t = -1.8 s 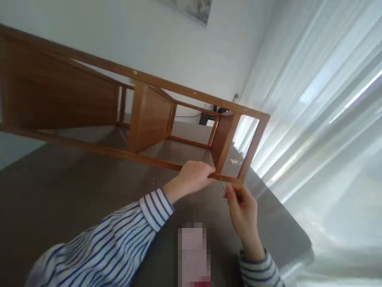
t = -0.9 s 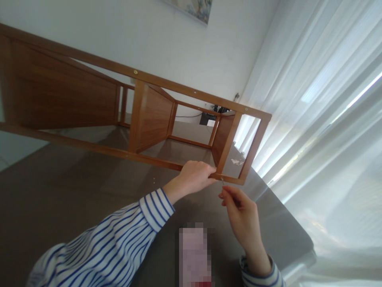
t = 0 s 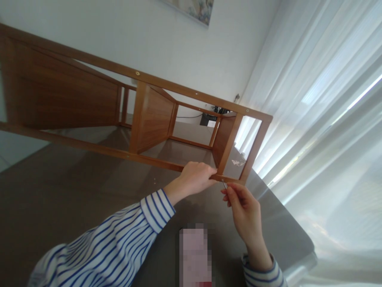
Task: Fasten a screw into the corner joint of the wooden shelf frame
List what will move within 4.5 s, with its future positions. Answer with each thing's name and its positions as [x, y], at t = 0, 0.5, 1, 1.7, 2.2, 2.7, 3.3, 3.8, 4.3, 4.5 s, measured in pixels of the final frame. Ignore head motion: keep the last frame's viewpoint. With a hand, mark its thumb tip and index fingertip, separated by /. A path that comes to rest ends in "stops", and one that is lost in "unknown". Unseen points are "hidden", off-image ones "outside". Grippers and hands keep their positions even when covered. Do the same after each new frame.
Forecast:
right hand: [230, 191]/[227, 186] [231, 197]/[228, 189] [224, 198]/[221, 188] [231, 189]/[228, 187] [229, 196]/[226, 191] [231, 200]/[227, 191] [226, 196]/[225, 188] [223, 194]/[221, 191] [232, 191]/[229, 186] [229, 195]/[225, 189]

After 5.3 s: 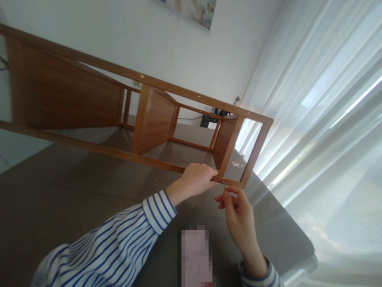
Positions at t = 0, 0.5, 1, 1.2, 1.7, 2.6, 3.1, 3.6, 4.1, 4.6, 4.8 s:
right hand: [226, 195]/[224, 191] [224, 199]/[222, 192] [225, 193]/[223, 195] [232, 189]/[229, 185] [231, 199]/[226, 191] [224, 197]/[222, 191] [223, 196]/[221, 194] [232, 191]/[229, 184] [228, 196]/[230, 196] [230, 197]/[226, 189] [231, 198]/[227, 191]

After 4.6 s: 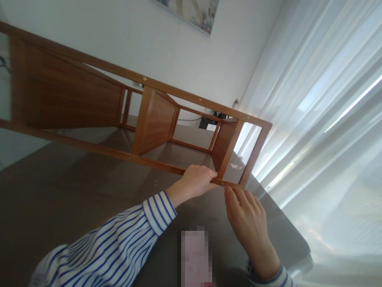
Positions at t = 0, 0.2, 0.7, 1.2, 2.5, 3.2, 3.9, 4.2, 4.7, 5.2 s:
wooden shelf frame: [156, 124] [156, 125] [155, 124] [155, 124] [156, 125] [156, 125] [157, 125] [157, 126] [157, 128] [164, 131]
metal hex key: [224, 188] [225, 188] [223, 189] [225, 188] [224, 188] [224, 201] [231, 214] [232, 215] [234, 217] [236, 218]
left hand: [218, 186]/[211, 183] [219, 185]/[212, 183] [218, 186]/[211, 184] [218, 186]/[212, 184] [218, 188]/[212, 184] [218, 187]/[211, 184] [217, 188]/[210, 184] [217, 189]/[211, 184] [217, 187]/[214, 183] [223, 188]/[225, 177]
right hand: [229, 198]/[225, 190] [230, 199]/[226, 193] [227, 197]/[224, 198] [228, 197]/[226, 193] [228, 197]/[223, 191] [227, 209]/[225, 200] [233, 223]/[227, 219] [230, 214]/[229, 207] [235, 183]/[232, 186] [242, 184]/[238, 188]

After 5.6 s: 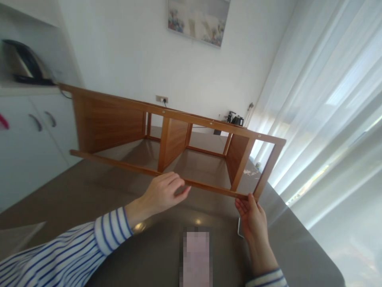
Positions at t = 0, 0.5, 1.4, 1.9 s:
wooden shelf frame: [176, 143] [178, 144] [185, 144] [191, 143]
left hand: [186, 189]/[180, 190] [161, 181]/[155, 171] [169, 177]/[165, 176] [183, 179]/[176, 176]
right hand: [248, 193]/[247, 197] [252, 194]/[250, 197] [245, 194]/[242, 193] [240, 172]/[242, 176]

